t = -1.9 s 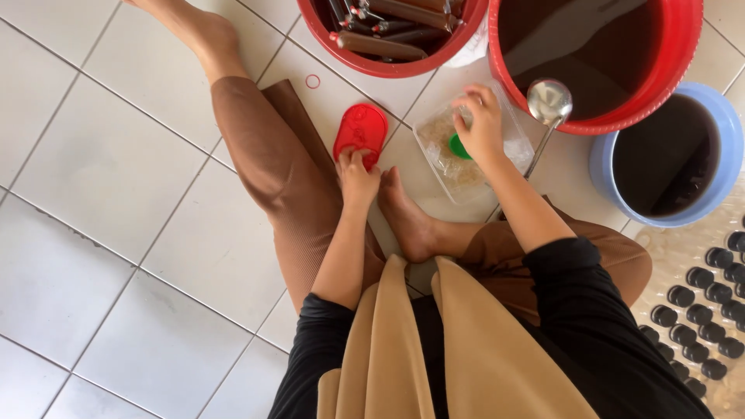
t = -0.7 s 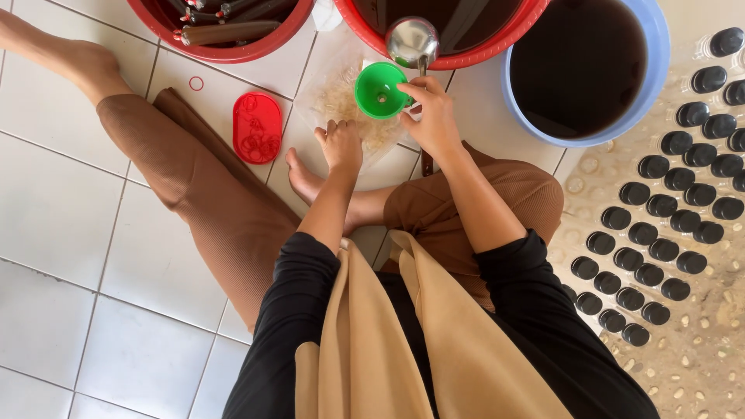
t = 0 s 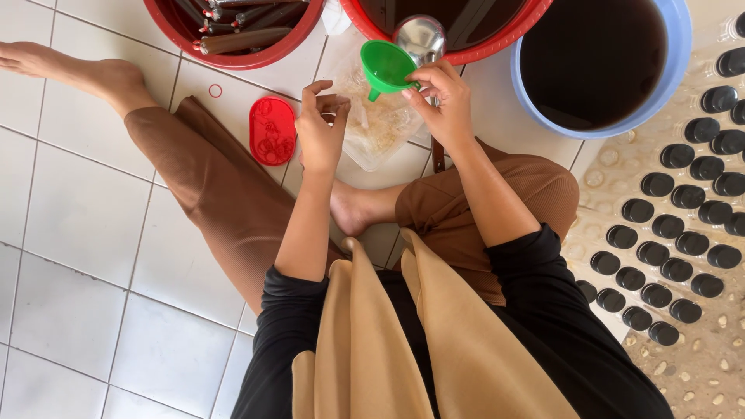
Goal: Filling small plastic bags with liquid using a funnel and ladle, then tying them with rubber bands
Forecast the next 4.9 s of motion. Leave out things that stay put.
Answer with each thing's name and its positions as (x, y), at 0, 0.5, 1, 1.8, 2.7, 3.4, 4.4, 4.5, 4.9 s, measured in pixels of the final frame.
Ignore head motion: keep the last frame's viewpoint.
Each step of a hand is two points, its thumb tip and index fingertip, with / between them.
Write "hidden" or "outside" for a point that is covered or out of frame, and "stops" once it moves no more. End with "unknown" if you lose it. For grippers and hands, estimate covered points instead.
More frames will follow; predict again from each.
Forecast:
green plastic funnel: (385, 68) (382, 71) (383, 76) (365, 93) (321, 119) (330, 135) (325, 137) (322, 135) (335, 138)
metal ladle with wooden handle: (431, 93) (431, 93) (431, 93) (431, 93) (435, 63) (469, 43) outside outside outside
narrow clear plastic bag: (343, 113) (361, 115) (360, 118) (355, 127) hidden hidden hidden hidden hidden
left hand: (343, 105)/(330, 86) (377, 114)/(352, 91) (373, 120)/(351, 95) (366, 114)/(359, 107) (341, 144)/(333, 140) (335, 140)/(325, 138) (333, 145)/(320, 142) (331, 148)/(320, 150) (335, 148)/(333, 151)
right hand: (405, 88)/(407, 79) (406, 91)/(405, 83) (401, 91)/(403, 85) (379, 136)/(383, 109) (444, 107)/(433, 99) (487, 42)/(488, 36) outside outside outside

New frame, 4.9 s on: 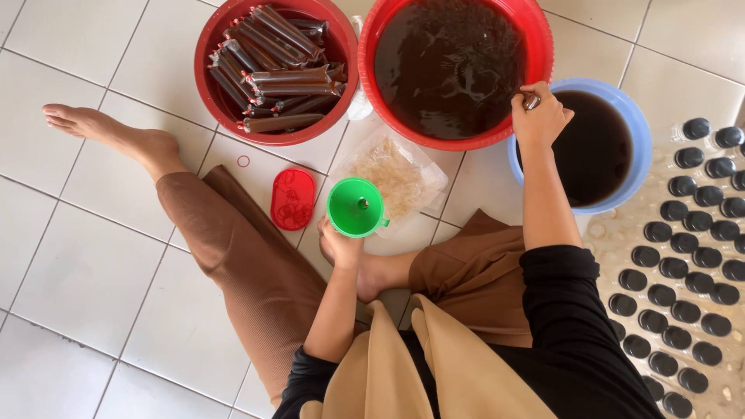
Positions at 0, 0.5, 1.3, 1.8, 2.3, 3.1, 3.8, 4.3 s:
metal ladle with wooden handle: (518, 99) (510, 129) (435, 91) (484, 72) (500, 116) (424, 115) (464, 58) (510, 102)
left hand: (354, 216)/(352, 218) (357, 216)/(355, 218) (357, 218)/(353, 217) (357, 214)/(351, 209) (362, 217)/(356, 219) (364, 217)/(359, 215) (361, 209)/(356, 208) (371, 209)/(366, 206)
right hand: (520, 96)/(522, 93) (512, 123)/(510, 118) (418, 119)/(423, 110) (469, 101)/(470, 92) (481, 144)/(484, 132) (407, 148)/(411, 139) (453, 89)/(453, 81) (494, 121)/(500, 110)

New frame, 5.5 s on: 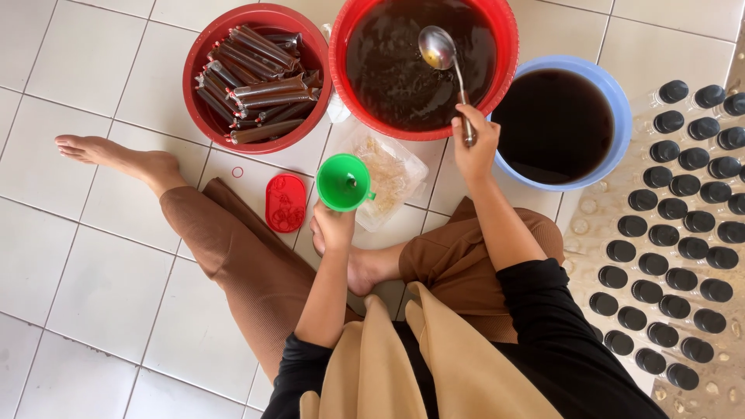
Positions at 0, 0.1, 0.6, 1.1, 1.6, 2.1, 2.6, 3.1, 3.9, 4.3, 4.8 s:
green plastic funnel: (343, 183) (344, 172) (352, 139) (368, 130) (383, 121) (369, 126) (346, 128) (335, 127) (354, 123) (358, 124) (361, 120)
metal ladle with wooden handle: (459, 81) (469, 81) (469, 95) (466, 102) (451, 107) (429, 126) (405, 135) (394, 141) (470, 96) (460, 110) (458, 110)
narrow clear plastic bag: hidden hidden hidden hidden hidden (369, 154) (357, 159) (353, 159) (363, 159) stops
left hand: (350, 202)/(346, 200) (355, 190)/(348, 186) (358, 155)/(350, 155) (374, 149)/(366, 146) (385, 143)/(376, 139) (374, 138)/(366, 135) (356, 137)/(346, 134) (349, 137)/(338, 135) (364, 143)/(358, 142) stops
right hand: (453, 118)/(455, 109) (462, 114)/(465, 106) (474, 115)/(477, 108) (493, 111)/(493, 108) (489, 115)/(485, 113) (464, 147)/(460, 138) (445, 177)/(441, 163) (441, 202)/(429, 175) (492, 127)/(489, 116) (474, 127)/(471, 121) (483, 120)/(481, 119)

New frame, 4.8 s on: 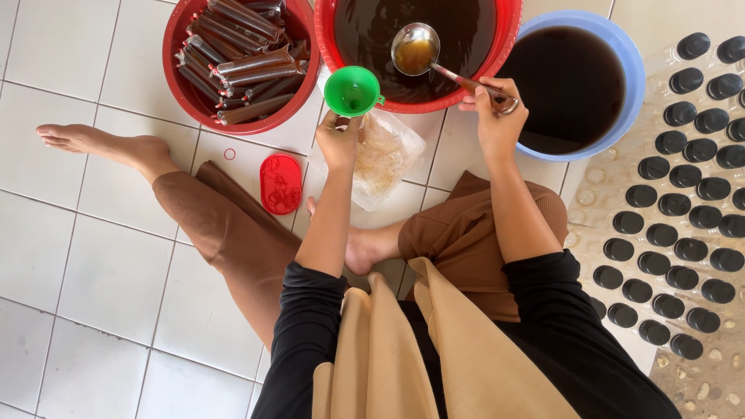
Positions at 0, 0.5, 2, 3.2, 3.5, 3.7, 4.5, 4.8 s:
green plastic funnel: (352, 92) (365, 81) (336, 96) (359, 121) (374, 98) (431, 41) (359, 130) (359, 130)
metal ladle with wooden handle: (452, 76) (444, 62) (443, 83) (410, 136) stops
narrow clear plastic bag: (361, 133) (364, 123) (353, 128) (350, 156) (356, 147) (353, 147) (378, 145) (437, 126)
left hand: (361, 114)/(355, 116) (369, 105)/(361, 101) (346, 115)/(337, 114) (356, 140)/(350, 135) (357, 142)/(360, 138) (353, 141)/(355, 138) (386, 133)/(383, 126) (398, 99)/(428, 87)
right hand: (481, 86)/(480, 85) (498, 70)/(494, 68) (487, 116)/(484, 106) (386, 162)/(383, 128) (386, 110)/(386, 108) (436, 55)/(438, 64) (386, 133)/(385, 127) (448, 108)/(447, 104)

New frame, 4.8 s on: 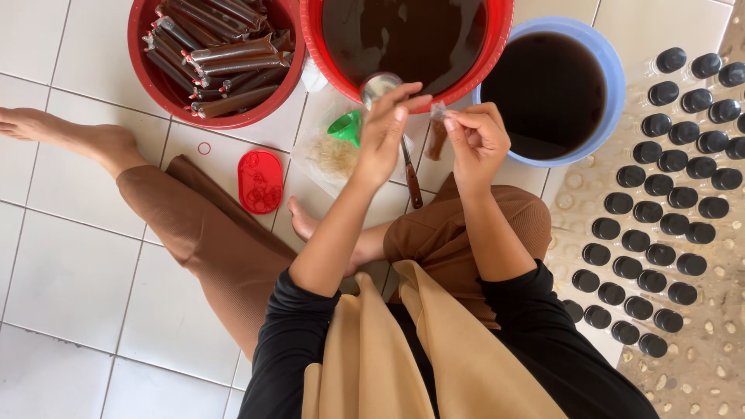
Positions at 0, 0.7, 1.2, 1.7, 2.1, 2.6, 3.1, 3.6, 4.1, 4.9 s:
narrow clear plastic bag: (436, 135) (449, 87) (452, 83) (452, 88) (458, 79) (458, 82) (455, 89) (455, 87) (436, 118) (265, 224)
left hand: (399, 107)/(429, 95) (423, 51)/(449, 53) (407, 33)/(460, 52) (411, 33)/(464, 55) (422, 38)/(454, 49) (426, 40)/(464, 49) (417, 43)/(464, 56) (420, 50)/(459, 61) (435, 123)/(435, 121) (271, 226)/(267, 228)
right hand: (448, 118)/(447, 113) (462, 47)/(461, 48) (448, 32)/(445, 31) (448, 34)/(446, 34) (467, 33)/(465, 32) (458, 34)/(456, 34) (452, 38)/(448, 40) (456, 46)/(454, 43) (445, 109)/(443, 105) (264, 218)/(262, 213)

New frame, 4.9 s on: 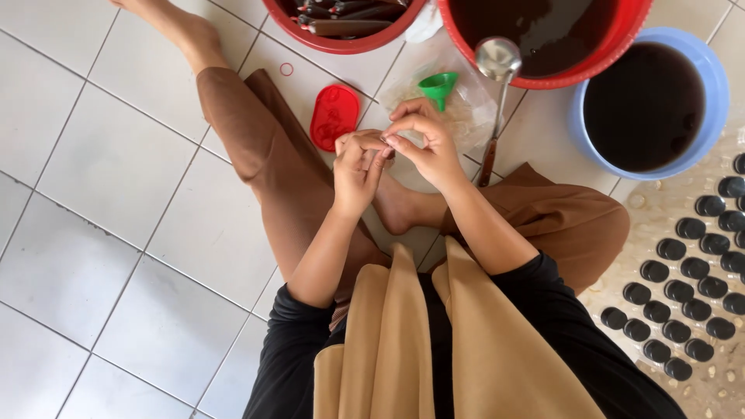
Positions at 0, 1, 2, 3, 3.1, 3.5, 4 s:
narrow clear plastic bag: (383, 144) (293, 127) (293, 138) (355, 185) (364, 192) (444, 143) (472, 145)
red rubber band: hidden hidden (335, 103) (364, 165) (378, 163) (473, 165) (502, 137)
left hand: (387, 148)/(383, 149) (298, 129)/(289, 126) (303, 133)/(305, 125) (363, 186)/(369, 190) (360, 177)/(367, 180) (452, 133)/(450, 132) (482, 136)/(478, 138)
right hand: (387, 137)/(384, 132) (339, 113)/(341, 112) (327, 105)/(331, 96) (382, 144)/(371, 126) (404, 141)/(394, 122) (541, 197)/(519, 195) (551, 145)/(556, 151)

